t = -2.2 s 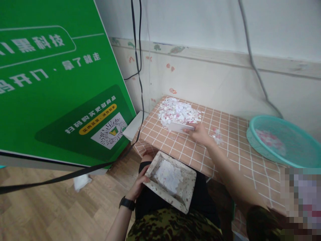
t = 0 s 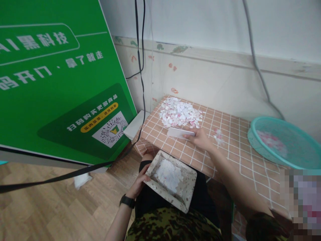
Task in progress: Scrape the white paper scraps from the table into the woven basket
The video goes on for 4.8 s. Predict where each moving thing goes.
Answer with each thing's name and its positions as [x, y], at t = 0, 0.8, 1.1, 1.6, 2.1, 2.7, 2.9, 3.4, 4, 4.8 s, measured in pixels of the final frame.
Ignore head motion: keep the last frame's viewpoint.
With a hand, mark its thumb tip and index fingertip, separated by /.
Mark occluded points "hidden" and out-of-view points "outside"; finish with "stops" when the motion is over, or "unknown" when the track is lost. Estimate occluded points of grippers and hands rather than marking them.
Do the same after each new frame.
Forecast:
white scraper card: [181, 133] [187, 134] [182, 130] [155, 141] [171, 147] [199, 146] [187, 149] [168, 148] [189, 145] [220, 141]
right hand: [185, 134]/[185, 137] [191, 135]/[190, 136] [187, 132]/[186, 134] [163, 150]/[156, 142] [179, 159]/[170, 150] [207, 160]/[198, 147] [200, 163]/[189, 153] [174, 159]/[168, 152] [197, 158]/[188, 147] [219, 144]/[219, 144]

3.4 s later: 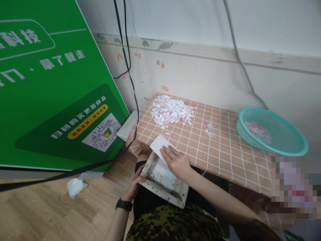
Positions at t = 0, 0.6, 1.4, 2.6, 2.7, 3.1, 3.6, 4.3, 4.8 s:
white scraper card: [161, 147] [181, 141] [210, 135] [201, 135] [197, 136] [180, 136] [175, 139] [154, 138] [173, 141]
right hand: [168, 157]/[161, 150] [190, 153]/[181, 144] [210, 137]/[210, 137] [202, 138]/[202, 136] unknown

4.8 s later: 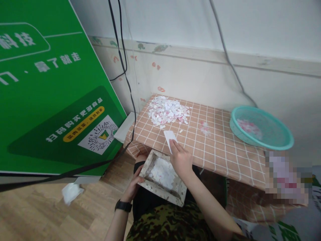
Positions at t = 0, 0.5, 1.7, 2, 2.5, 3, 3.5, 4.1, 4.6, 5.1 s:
white scraper card: [171, 140] [189, 142] [195, 130] [188, 134] [175, 125] [174, 127] [173, 127] [171, 128] [171, 131] [169, 129]
right hand: [175, 152]/[169, 141] [196, 153]/[190, 142] [198, 135]/[195, 130] [190, 139]/[187, 134] [179, 128]/[175, 125] [175, 127]/[176, 127] [175, 127]/[175, 124] [172, 128]/[173, 125] [173, 131]/[174, 128] [171, 129]/[172, 126]

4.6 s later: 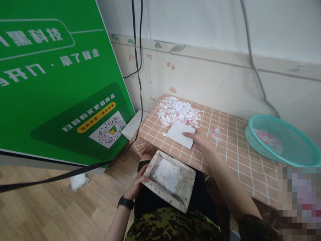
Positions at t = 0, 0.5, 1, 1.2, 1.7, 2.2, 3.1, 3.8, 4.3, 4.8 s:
white scraper card: [181, 134] [179, 131] [178, 130] [177, 129] [175, 136] [196, 140] [171, 151] [196, 138] [196, 123] [207, 122]
square woven basket: [169, 179] [168, 180] [168, 180] [168, 180] [168, 179] [166, 173] [164, 169] [165, 170] [175, 174] [170, 175]
left hand: [146, 179]/[151, 165] [146, 180]/[151, 165] [146, 179]/[150, 165] [146, 179]/[151, 165] [147, 178]/[151, 164] [146, 174]/[150, 162] [143, 166]/[146, 163] [145, 169]/[148, 163] [156, 174]/[157, 161] [152, 176]/[152, 161]
right hand: [183, 134]/[183, 131] [181, 131]/[181, 128] [180, 130]/[181, 129] [180, 130]/[181, 131] [176, 138]/[172, 136] [198, 142]/[196, 140] [178, 154]/[169, 149] [199, 141]/[196, 138] [199, 126]/[197, 123] [210, 122]/[209, 120]

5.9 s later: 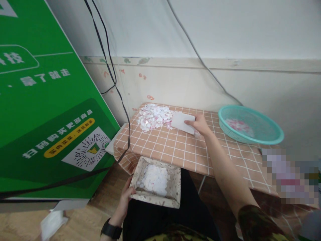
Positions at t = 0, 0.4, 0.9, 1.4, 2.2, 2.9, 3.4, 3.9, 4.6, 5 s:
white scraper card: [183, 123] [181, 123] [174, 125] [175, 126] [174, 127] [172, 126] [171, 128] [164, 133] [145, 148] [150, 143]
left hand: [135, 189]/[136, 175] [135, 189]/[136, 174] [135, 189]/[137, 175] [135, 189]/[136, 175] [134, 190]/[135, 175] [134, 190]/[136, 175] [134, 190]/[136, 175] [134, 190]/[137, 175] [134, 188]/[134, 187] [136, 187]/[139, 181]
right hand: [185, 122]/[185, 121] [183, 122]/[183, 120] [176, 124]/[176, 121] [176, 125]/[177, 123] [176, 127]/[176, 124] [174, 125]/[175, 123] [172, 127]/[172, 124] [167, 134]/[164, 134] [154, 158]/[147, 150] [154, 154]/[151, 144]

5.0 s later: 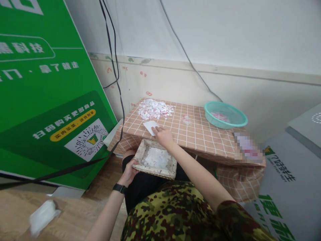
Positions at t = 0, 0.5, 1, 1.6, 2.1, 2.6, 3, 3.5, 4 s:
white scraper card: [151, 127] [174, 124] [187, 117] [175, 119] [168, 118] [163, 117] [165, 118] [161, 118] [161, 118]
right hand: [155, 135]/[152, 128] [179, 132]/[175, 125] [188, 117]/[189, 124] [177, 120]/[178, 122] [170, 118]/[173, 124] [165, 117]/[169, 123] [167, 117]/[172, 122] [163, 117]/[169, 122] [163, 117]/[170, 122]

